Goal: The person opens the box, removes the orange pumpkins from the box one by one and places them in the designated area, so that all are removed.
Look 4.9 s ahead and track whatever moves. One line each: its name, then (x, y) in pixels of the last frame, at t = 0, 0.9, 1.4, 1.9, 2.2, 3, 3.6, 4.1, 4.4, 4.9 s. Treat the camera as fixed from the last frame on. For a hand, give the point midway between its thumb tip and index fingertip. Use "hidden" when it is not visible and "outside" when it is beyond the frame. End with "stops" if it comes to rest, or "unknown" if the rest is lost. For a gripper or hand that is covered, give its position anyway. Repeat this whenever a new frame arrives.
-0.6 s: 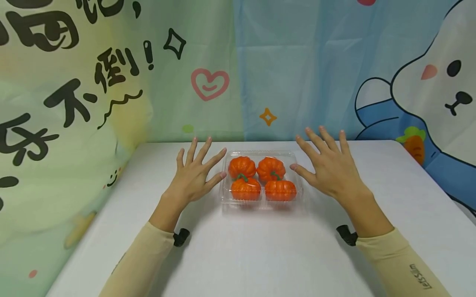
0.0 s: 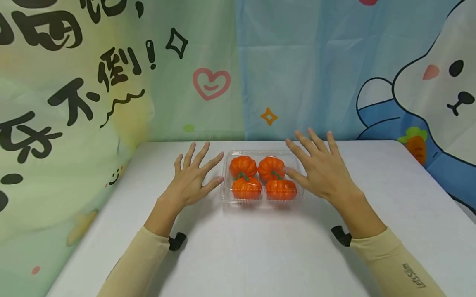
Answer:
left hand: (229, 165) (225, 176) (224, 181) (224, 188) (225, 189) (225, 192) stops
right hand: (290, 156) (267, 169) (258, 176) (254, 183) (250, 186) (246, 195) (242, 197) (245, 200) (246, 200) (249, 197)

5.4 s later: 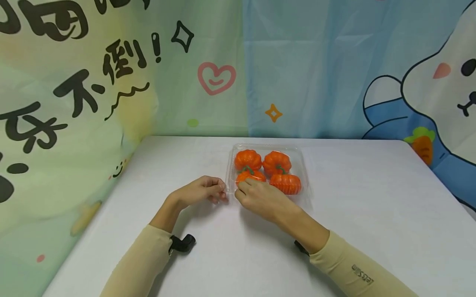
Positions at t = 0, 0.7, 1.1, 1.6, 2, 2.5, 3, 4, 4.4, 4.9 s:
right hand: (251, 191) (247, 188) (248, 188) (250, 186) (247, 185) (249, 180) (259, 181) (288, 184) (288, 183) (292, 183)

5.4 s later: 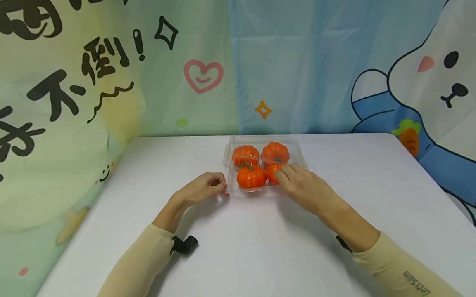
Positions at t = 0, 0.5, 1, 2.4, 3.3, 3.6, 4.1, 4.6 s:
left hand: (231, 187) (231, 187) (232, 186) (227, 189) (227, 191) (226, 193) (224, 195) (223, 196)
right hand: (287, 175) (290, 173) (301, 169) (312, 130) (303, 132) (300, 132) (297, 136) (295, 142)

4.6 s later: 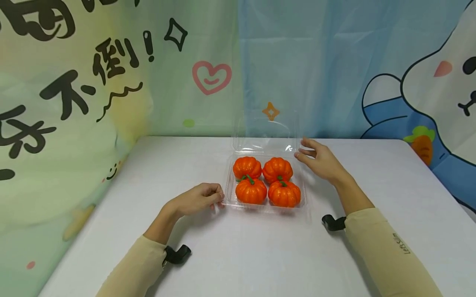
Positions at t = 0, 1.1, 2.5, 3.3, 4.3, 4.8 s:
right hand: (302, 146) (297, 152) (293, 174) (293, 190) stops

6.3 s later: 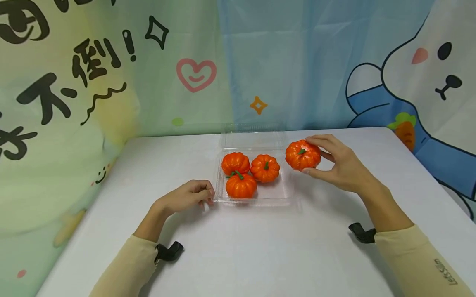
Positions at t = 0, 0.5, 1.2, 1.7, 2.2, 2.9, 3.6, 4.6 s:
small orange pumpkin: (303, 155) (320, 154) (342, 154) (354, 150) (363, 150) (365, 153) stops
right hand: (309, 158) (324, 156) (343, 156) (356, 150) (365, 148) (371, 150) (368, 149) (346, 140)

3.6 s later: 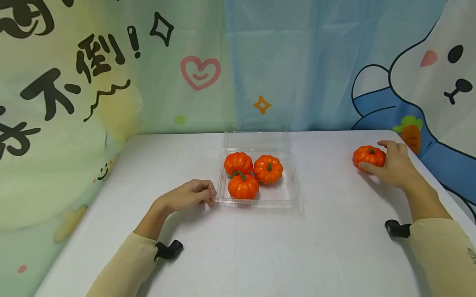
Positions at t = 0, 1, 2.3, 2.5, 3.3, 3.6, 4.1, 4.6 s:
right hand: (373, 152) (351, 143) (308, 150) (299, 155) (280, 166) (277, 168) (274, 172) (272, 173)

